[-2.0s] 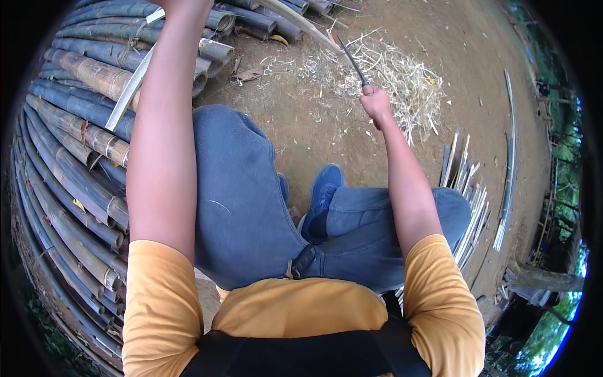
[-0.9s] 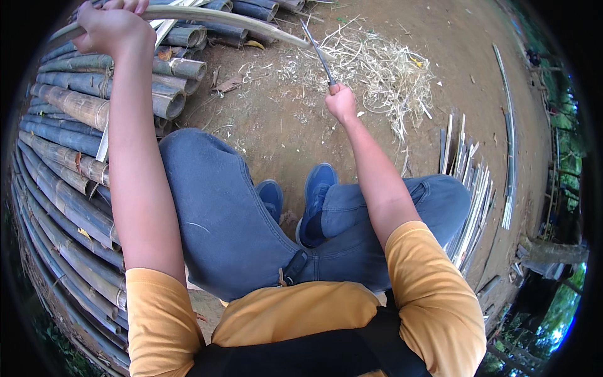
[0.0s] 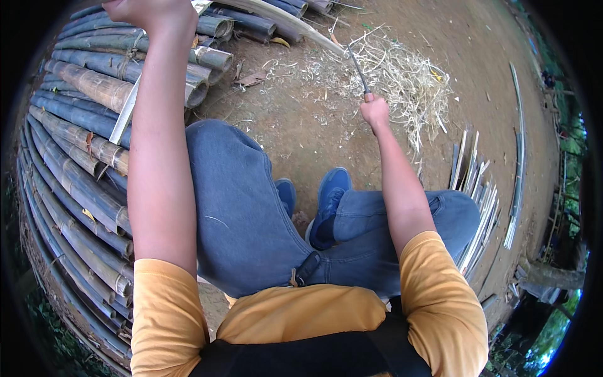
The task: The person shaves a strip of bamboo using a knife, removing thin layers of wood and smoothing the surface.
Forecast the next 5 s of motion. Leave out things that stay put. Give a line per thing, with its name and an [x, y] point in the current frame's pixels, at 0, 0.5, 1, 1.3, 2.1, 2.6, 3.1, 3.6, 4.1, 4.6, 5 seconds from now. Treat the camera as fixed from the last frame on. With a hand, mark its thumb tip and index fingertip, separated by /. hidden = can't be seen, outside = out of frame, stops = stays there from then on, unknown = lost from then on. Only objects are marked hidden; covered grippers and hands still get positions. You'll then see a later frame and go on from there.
knife with red-brown handle: [364, 82] [368, 75] [382, 96] [358, 94] [348, 92] [359, 106] [358, 99] [354, 96] [355, 93] [353, 98] [349, 99]
long split bamboo strip: [240, 3] outside outside [296, 16] [281, 18] outside outside outside outside outside outside
right hand: [367, 97]/[367, 102] [375, 84]/[378, 94] [375, 117]/[378, 118] [358, 118]/[363, 119] [353, 111]/[352, 116] [365, 118]/[365, 122] [363, 112]/[362, 116] [359, 109]/[360, 116] [362, 109]/[361, 113] [358, 112]/[358, 114] [352, 115]/[351, 117]

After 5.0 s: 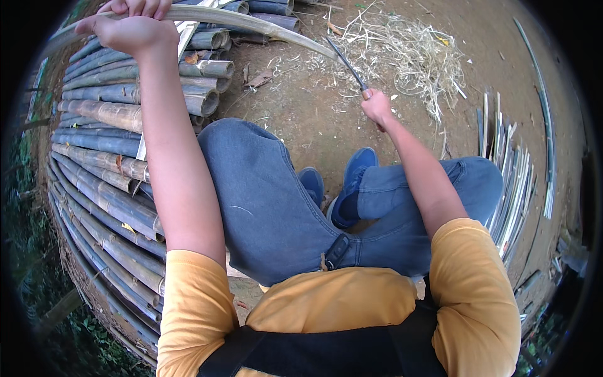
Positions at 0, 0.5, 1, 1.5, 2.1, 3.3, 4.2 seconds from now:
long split bamboo strip: [196, 13] [199, 12] [200, 15] [198, 14] [197, 18] [222, 23] [186, 19]
left hand: [81, 44]/[111, 28] [78, 30]/[120, 10] [81, 31]/[121, 12] [83, 25]/[116, 13] [79, 27]/[117, 15] [86, 16]/[122, 9] [93, 28]/[133, 16]

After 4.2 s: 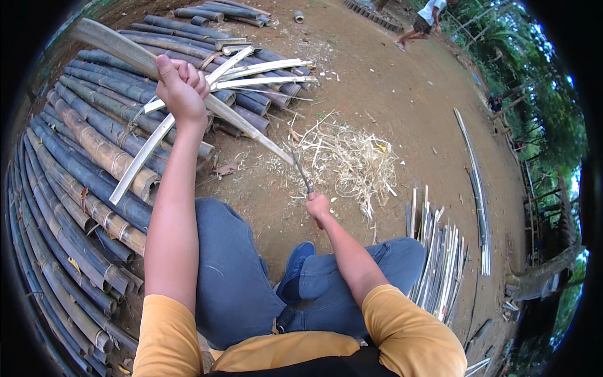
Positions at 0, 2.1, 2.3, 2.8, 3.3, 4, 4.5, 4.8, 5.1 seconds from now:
knife with red-brown handle: [307, 185] [300, 179] [291, 173] [302, 185] [297, 185] [298, 188] [298, 193] [287, 183] [298, 189]
left hand: [155, 60]/[182, 75] [152, 46]/[175, 68] [153, 48]/[175, 69] [156, 48]/[175, 69] [154, 50]/[170, 69] [157, 46]/[174, 66] [143, 55]/[159, 69] [144, 63]/[163, 64] [153, 59]/[170, 60]
right hand: [309, 199]/[309, 203] [306, 195]/[308, 197] [294, 193]/[297, 193] [301, 203]/[302, 204] [294, 201]/[296, 202] [298, 205]/[300, 205] [296, 207]/[297, 210] [281, 203]/[286, 203] [289, 204]/[292, 204]

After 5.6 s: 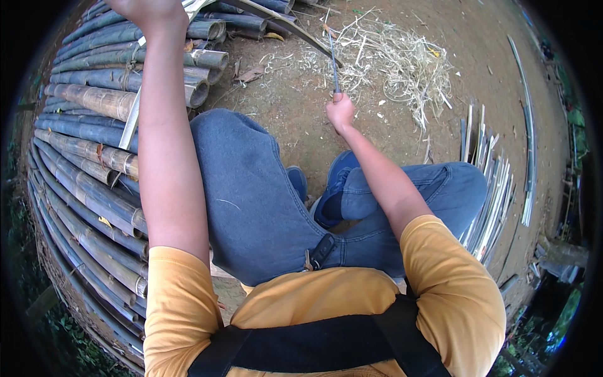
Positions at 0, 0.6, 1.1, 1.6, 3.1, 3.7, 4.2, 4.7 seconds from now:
knife with red-brown handle: [336, 81] [350, 90] [348, 79] [348, 77] [342, 78] [348, 84] [353, 87] [349, 80]
long split bamboo strip: [240, 4] outside [246, 4] [242, 4] [249, 8] [246, 8] [245, 8] [272, 19]
right hand: [331, 100]/[335, 100] [346, 103]/[348, 106] [346, 93]/[347, 96] [352, 88]/[352, 93] [347, 95]/[347, 98] [349, 98]/[352, 101] [354, 101]/[354, 103] [352, 95]/[352, 98]

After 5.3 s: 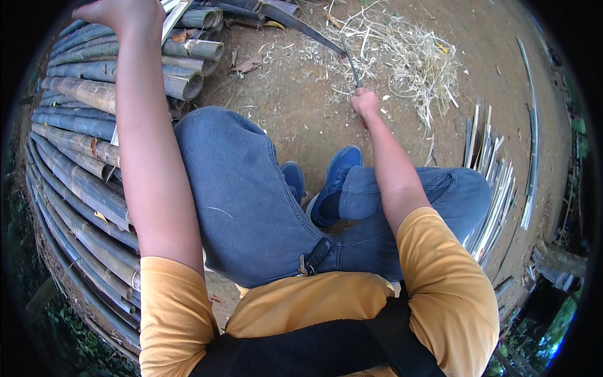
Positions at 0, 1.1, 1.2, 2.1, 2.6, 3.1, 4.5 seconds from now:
knife with red-brown handle: [356, 79] [356, 83] [359, 87] [344, 82] [349, 77] [353, 81] [349, 86]
long split bamboo strip: [254, 5] outside outside [182, 3] [181, 8] [166, 22] [160, 31]
right hand: [357, 91]/[358, 93] [358, 98]/[359, 98] [362, 101]/[363, 102] [344, 102]/[345, 101] [351, 89]/[352, 90] [355, 95]/[356, 97] [351, 101]/[351, 104]

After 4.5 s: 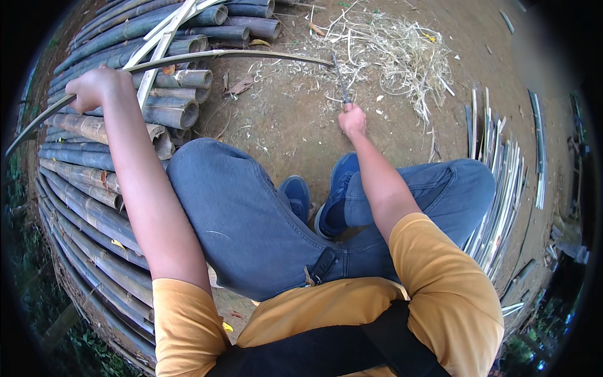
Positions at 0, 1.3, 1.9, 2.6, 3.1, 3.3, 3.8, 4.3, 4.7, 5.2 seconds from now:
knife with red-brown handle: [344, 92] [341, 77] [327, 78] [334, 85] [330, 84] [336, 84] [330, 85] [328, 87] [332, 90] [314, 84]
long split bamboo strip: [151, 64] [180, 9] [186, 21] [184, 29] [176, 37] [196, 32] [175, 35] [184, 27] [182, 29] [173, 33]
left hand: [74, 89]/[74, 93] [81, 19]/[111, 8] unknown
right hand: [348, 108]/[349, 110] [337, 105]/[347, 107] [333, 107]/[339, 107] [343, 103]/[344, 107] [338, 107]/[341, 110] [341, 108]/[344, 110] [337, 106]/[340, 107] [333, 110]/[337, 110] [336, 109]/[339, 111] [318, 110]/[323, 106]

